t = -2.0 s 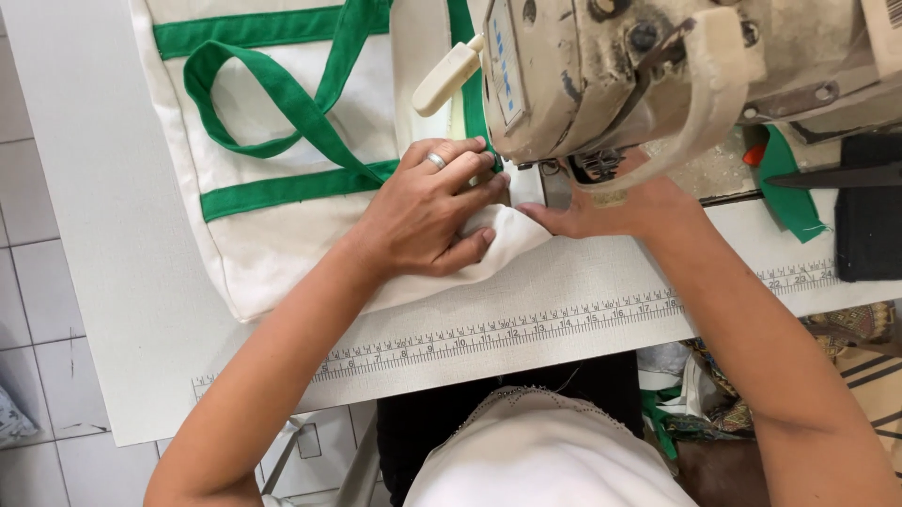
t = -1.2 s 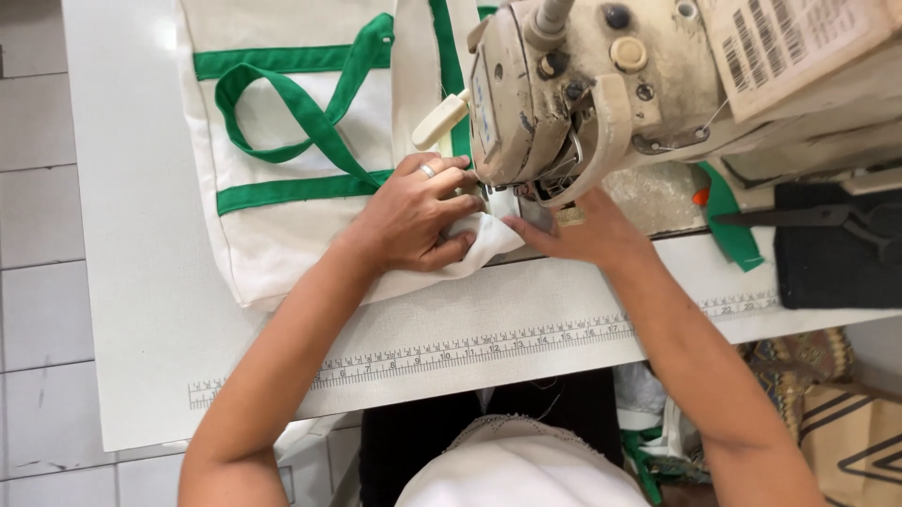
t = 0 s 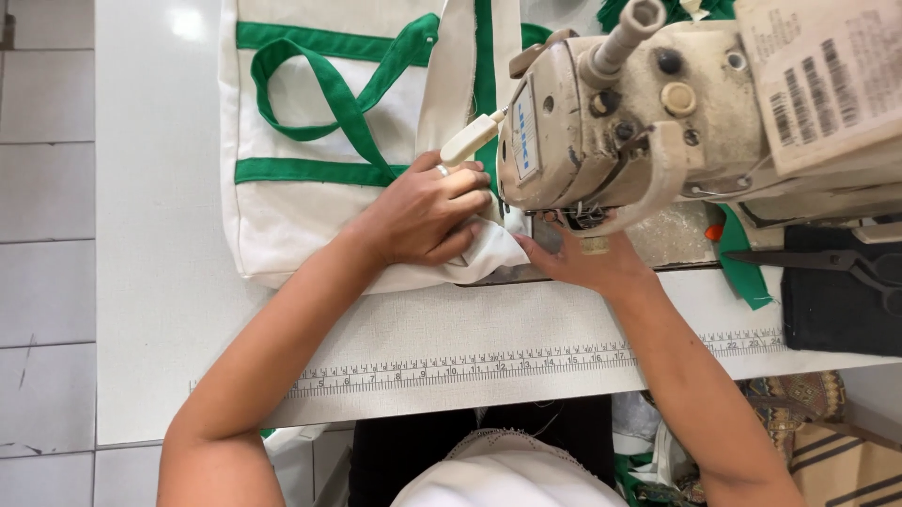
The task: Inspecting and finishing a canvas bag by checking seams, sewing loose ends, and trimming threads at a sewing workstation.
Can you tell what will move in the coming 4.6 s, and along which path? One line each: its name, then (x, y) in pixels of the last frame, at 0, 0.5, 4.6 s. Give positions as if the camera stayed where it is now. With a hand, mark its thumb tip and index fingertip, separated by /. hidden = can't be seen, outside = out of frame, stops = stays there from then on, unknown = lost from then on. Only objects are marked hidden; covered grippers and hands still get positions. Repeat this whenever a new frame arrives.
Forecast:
white canvas bag with green straps: (366, 141) (393, 139) (397, 143)
left hand: (478, 231)/(483, 208) (397, 150)/(440, 139) (396, 146)/(450, 131)
right hand: (500, 242)/(522, 216) (538, 261)/(521, 254) outside

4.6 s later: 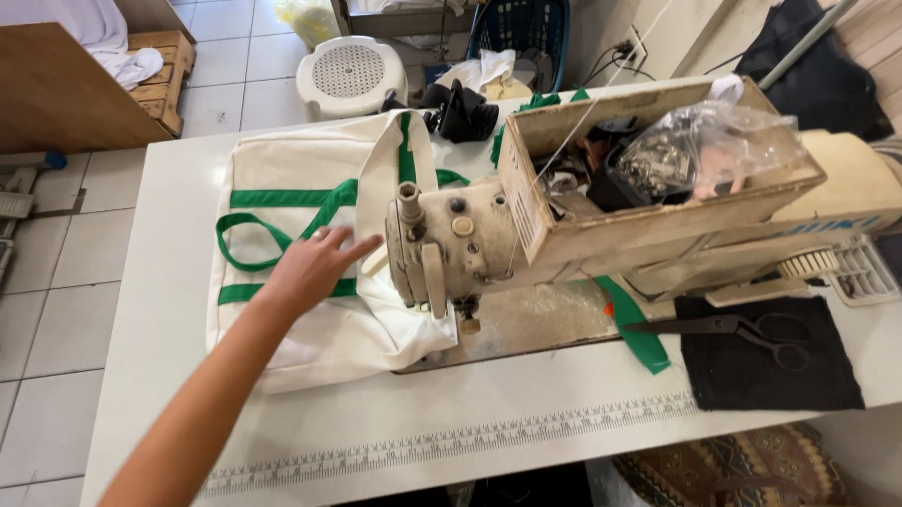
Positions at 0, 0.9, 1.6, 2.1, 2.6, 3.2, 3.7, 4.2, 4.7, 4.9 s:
white canvas bag with green straps: (338, 253) (294, 387) (263, 311) (273, 325) (263, 328) stops
left hand: (339, 256)/(376, 242) outside (415, 346)/(398, 292) (399, 365)/(400, 357) (393, 403)/(396, 400) (388, 407)/(389, 404) (421, 415)/(397, 384) (418, 410)/(395, 384) (428, 393)/(403, 377) (425, 393)/(416, 385)
right hand: (827, 337)/(826, 342) (445, 393)/(427, 383) (417, 412)/(401, 393) (427, 352)/(419, 345) (442, 390)/(435, 386) (438, 427)/(433, 434) (447, 361)/(421, 361) (431, 368)/(428, 365) (431, 344)/(405, 352) (431, 345)/(420, 354)

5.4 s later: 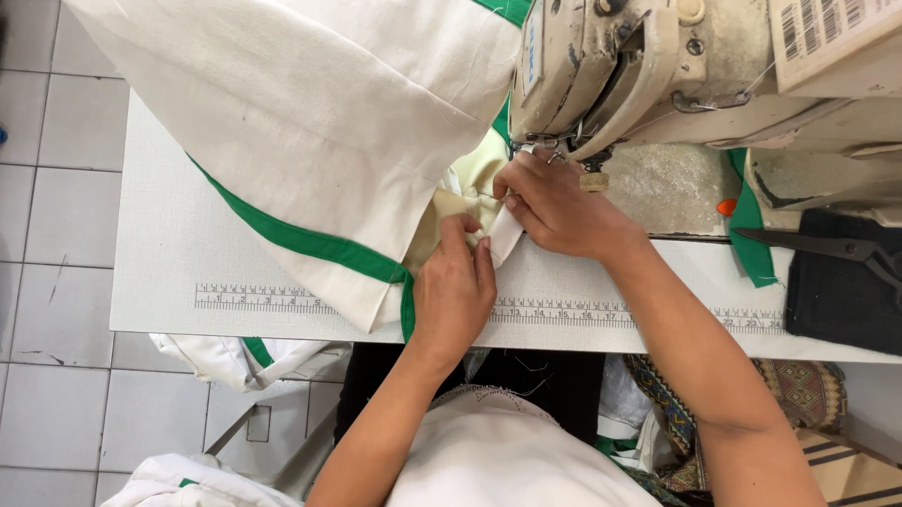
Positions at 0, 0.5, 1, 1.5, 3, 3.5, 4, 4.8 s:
white canvas bag with green straps: (327, 134) (331, 132) (332, 129) (341, 128) (329, 129) (324, 112) (325, 105) (360, 251)
left hand: (484, 241)/(478, 231) (477, 238)/(469, 242) (475, 238)/(463, 235) (466, 271)/(466, 259) (512, 258)/(517, 200) (506, 229)/(511, 181) (508, 207)/(502, 163) (546, 372)/(511, 354)
right hand: (507, 201)/(505, 198) (509, 196)/(507, 195) (502, 201)/(504, 191) (511, 220)/(499, 213) (529, 221)/(517, 217) (535, 202)/(515, 193) (544, 195)/(513, 177) (537, 231)/(523, 218)

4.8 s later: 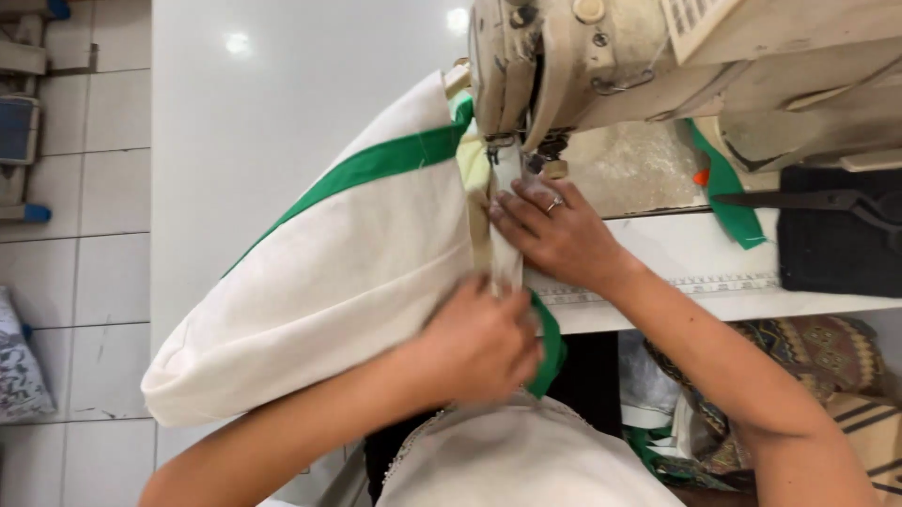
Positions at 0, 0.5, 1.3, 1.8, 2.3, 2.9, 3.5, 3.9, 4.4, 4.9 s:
white canvas bag with green straps: (352, 261) (346, 269) (352, 271) (352, 277) (347, 272) (344, 259) (340, 242) (344, 254) (358, 264) (372, 281)
left hand: (534, 348)/(502, 337) (498, 270)/(474, 254) (486, 274)/(485, 282) (478, 273)/(477, 261) (485, 269)/(489, 268) (464, 217)/(464, 196) (491, 186)/(456, 171) (460, 193)/(425, 145) (461, 249)/(447, 228) (123, 146)/(102, 130)
right hand: (509, 221)/(494, 212) (540, 215)/(501, 201) (505, 191)/(513, 196) (489, 202)/(500, 182) (502, 263)/(496, 241) (514, 308)/(481, 271) (479, 326)/(470, 296) (513, 332)/(507, 309) (517, 330)/(508, 313) (524, 318)/(496, 283)

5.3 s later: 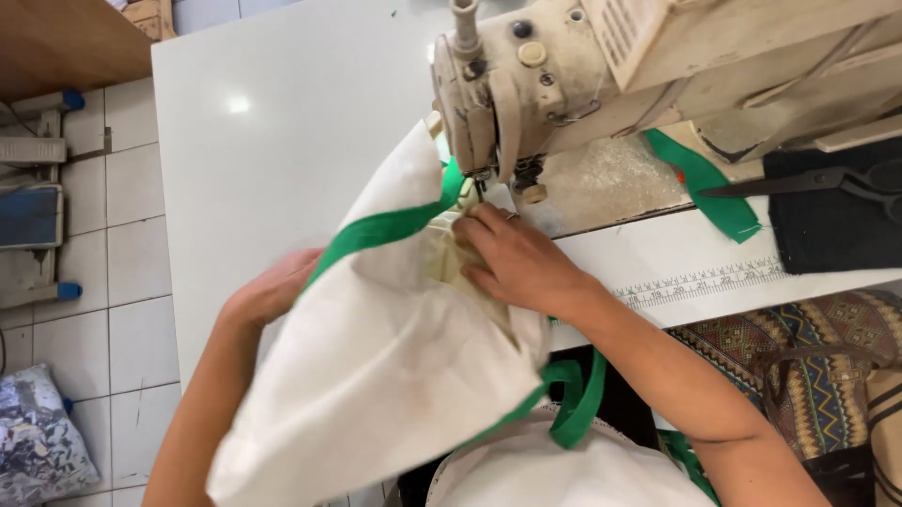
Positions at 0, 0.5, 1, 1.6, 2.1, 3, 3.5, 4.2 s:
white canvas bag with green straps: (381, 331) (430, 325) (409, 329) (378, 325) (375, 311) (380, 294) (372, 293) (372, 289)
left hand: (339, 268)/(356, 274) (341, 251)/(374, 245) (350, 233)/(355, 199) (318, 251)/(319, 227) (392, 269)/(387, 204) (480, 253)/(476, 227) stops
right hand: (469, 270)/(456, 230) (493, 257)/(480, 230) (467, 258)/(472, 221) (453, 309)/(443, 253) (465, 298)/(426, 256) (492, 255)/(481, 224) stops

